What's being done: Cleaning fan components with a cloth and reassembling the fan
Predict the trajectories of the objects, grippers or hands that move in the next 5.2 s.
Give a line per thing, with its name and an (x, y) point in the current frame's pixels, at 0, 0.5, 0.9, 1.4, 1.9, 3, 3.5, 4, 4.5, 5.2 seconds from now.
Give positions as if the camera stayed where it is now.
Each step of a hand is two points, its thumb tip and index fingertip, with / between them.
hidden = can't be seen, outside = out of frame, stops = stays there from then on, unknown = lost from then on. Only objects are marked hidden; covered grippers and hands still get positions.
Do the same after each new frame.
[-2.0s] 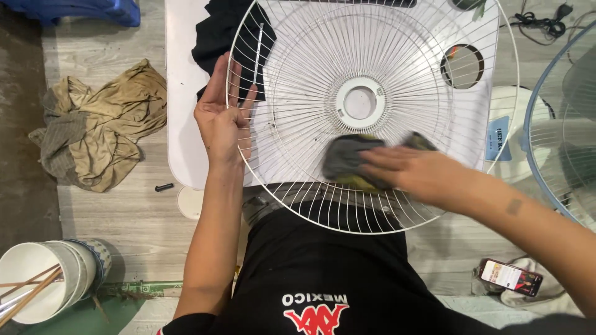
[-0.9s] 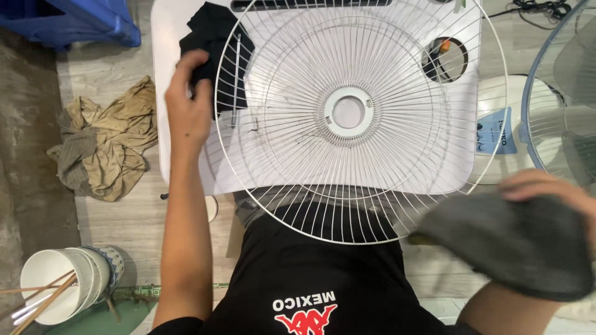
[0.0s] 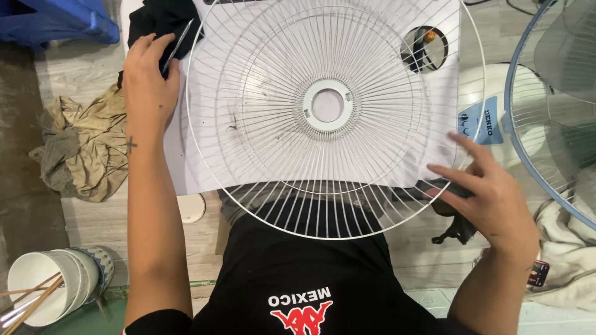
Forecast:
white wire fan grille: (328, 105) (316, 109) (312, 139) (315, 107) (305, 85) (300, 88) stops
grey and olive cleaning cloth: (451, 207) (453, 190) (544, 147) (525, 107) (428, 97) (289, 168) (301, 154) (278, 154) (264, 173) (277, 51)
thin metal tool: (178, 45) hidden hidden hidden hidden (160, 61) stops
black cloth: (163, 28) (122, 40) stops
left hand: (172, 61)/(170, 35) (187, 100)/(164, 60) (26, 142)/(30, 99) (100, 20)/(125, 49) (181, 52)/(181, 42) (294, 170)/(282, 151) (237, 122)/(239, 116) (289, 227)/(284, 209) (288, 229)/(287, 212) unknown
right hand: (431, 193)/(432, 169) (500, 192)/(492, 177) outside/(583, 1) outside (429, 13)/(418, 13) (325, 203)/(307, 137) (351, 148)/(346, 102) (361, 185)/(345, 174) (320, 224)/(306, 215) outside

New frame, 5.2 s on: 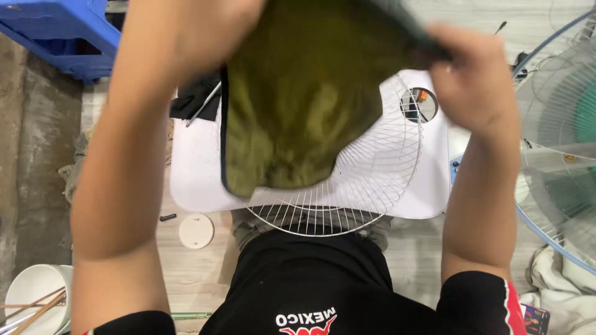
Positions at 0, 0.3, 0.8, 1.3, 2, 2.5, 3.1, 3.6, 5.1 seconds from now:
grey and olive cleaning cloth: (307, 93) (338, 26) (326, 107) (328, 129) (321, 104) (328, 128) (330, 130) (331, 130) (352, 70)
right hand: (442, 66)/(415, 51) (478, 9)/(474, 8) (397, 169)/(376, 159) (410, 132)/(402, 129) (353, 149)/(345, 123) (379, 165)/(375, 160) (386, 120)/(385, 100) (377, 136)/(390, 103) (403, 56)/(391, 63)

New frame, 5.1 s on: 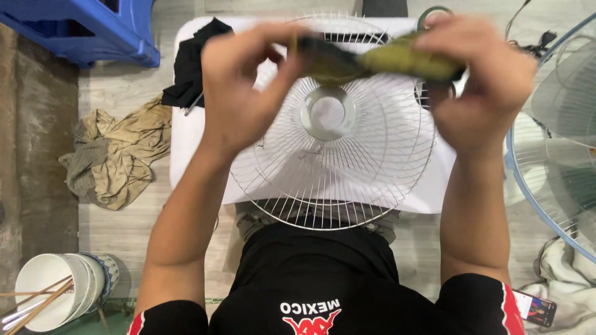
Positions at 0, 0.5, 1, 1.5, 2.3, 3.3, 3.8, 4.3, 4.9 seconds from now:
white wire fan grille: (328, 114) (328, 114) (328, 114) (328, 114) (332, 110) (334, 107) (333, 88) stops
grey and olive cleaning cloth: (368, 58) (335, 129) (335, 117) (333, 112) (352, 102) (395, 97) (354, 86) (375, 78) (466, 137)
left hand: (309, 45)/(313, 31) (291, 160)/(297, 148) (328, 167)/(328, 128) (287, 140)/(272, 102) (273, 133)/(257, 97) (272, 129)/(256, 94) (276, 117)/(256, 84) (277, 115)/(255, 81) (189, 122)/(171, 103)
right hand: (427, 41)/(413, 49) (383, 164)/(373, 159) (352, 152)/(355, 118) (305, 163)/(288, 117) (328, 124)/(320, 93) (385, 125)/(372, 100) (326, 112)/(309, 96) (350, 108)/(336, 79) (489, 140)/(478, 144)

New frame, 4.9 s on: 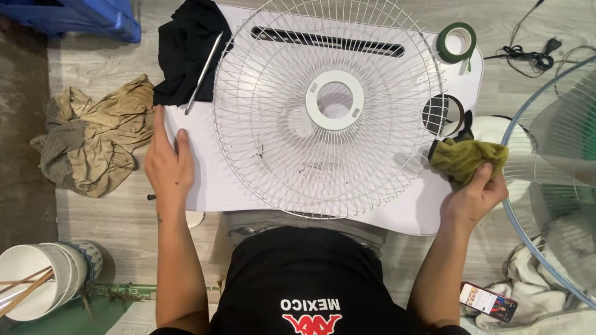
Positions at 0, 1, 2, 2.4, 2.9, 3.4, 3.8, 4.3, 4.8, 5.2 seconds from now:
white wire fan grille: (334, 100) (334, 100) (334, 100) (334, 100) (334, 100) (334, 100) (335, 98) (341, 135) stops
grey and olive cleaning cloth: (466, 158) (469, 142) (482, 138) (476, 137) (473, 136) (489, 124) (411, 112) (436, 176) (410, 142) (371, 163)
green tape roll: (456, 43) hidden (199, 161) (132, 203) (149, 228) (167, 256) stops
left hand: (179, 130)/(158, 107) (462, 37)/outside (216, 169)/(195, 135) (146, 201)/(122, 189) (174, 236)/(155, 230) (179, 180)/(178, 177) (307, 130)/(281, 87) (308, 163)/(293, 117) stops
right hand: (488, 165)/(477, 167) (490, 146)/(477, 156) (507, 149)/(506, 140) (498, 148)/(503, 140) (491, 146)/(497, 139) (513, 141)/(509, 123) (384, 128)/(375, 96) (454, 179)/(447, 176) (373, 160)/(373, 126) (333, 191)/(327, 160)

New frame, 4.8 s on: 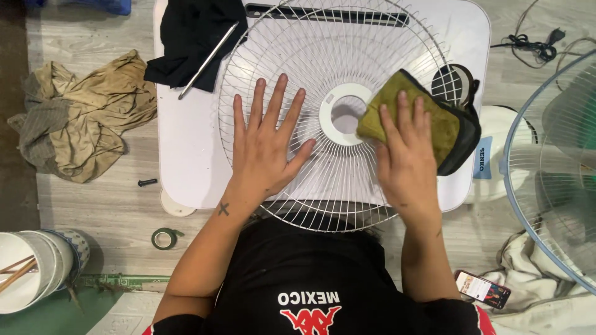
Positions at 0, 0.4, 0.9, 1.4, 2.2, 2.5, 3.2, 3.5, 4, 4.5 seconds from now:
grey and olive cleaning cloth: (421, 121) (380, 143) (378, 100) (359, 124) (408, 103) (391, 91) outside (372, 40) (365, 22) (363, 47)
left hand: (315, 140)/(302, 90) (313, 141)/(303, 89) (308, 147)/(301, 92) (303, 147)/(302, 92) (326, 127)/(297, 70) (322, 128)/(301, 73) (321, 131)/(301, 76) (319, 128)/(298, 72) stops
right hand: (380, 141)/(382, 104) (338, 173)/(334, 139) (349, 117)/(338, 86) (322, 146)/(315, 118) (378, 133)/(369, 96) (347, 117)/(339, 83) outside (335, 84)/(326, 47) (326, 40)/(310, 9) (319, 88)/(311, 56)

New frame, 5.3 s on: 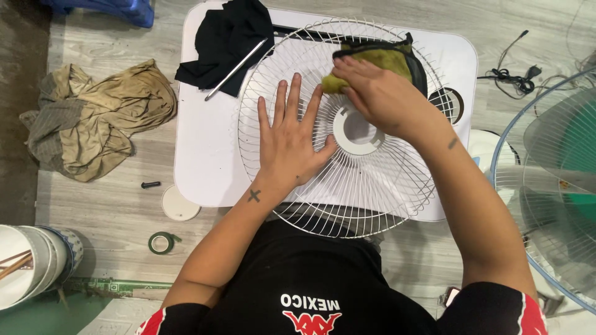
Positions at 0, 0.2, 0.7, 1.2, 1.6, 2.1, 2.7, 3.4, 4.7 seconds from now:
grey and olive cleaning cloth: (380, 67) (378, 38) (319, 32) (378, 106) (389, 175) (390, 173) (400, 133) (370, 139) (402, 249)
left hand: (333, 136)/(320, 84) (334, 135)/(320, 85) (329, 133)/(299, 88) (323, 126)/(304, 86) (319, 128)/(308, 88) (318, 129)/(310, 88) (319, 129)/(311, 90) (319, 129)/(312, 89) (325, 134)/(315, 92)
right hand: (341, 89)/(332, 68) (393, 37)/(391, 54) (301, 59)/(289, 40) (362, 159)/(348, 134) (387, 222)/(368, 204) (350, 204)/(360, 160) (391, 154)/(391, 113) (353, 162)/(347, 128) (448, 260)/(414, 240)

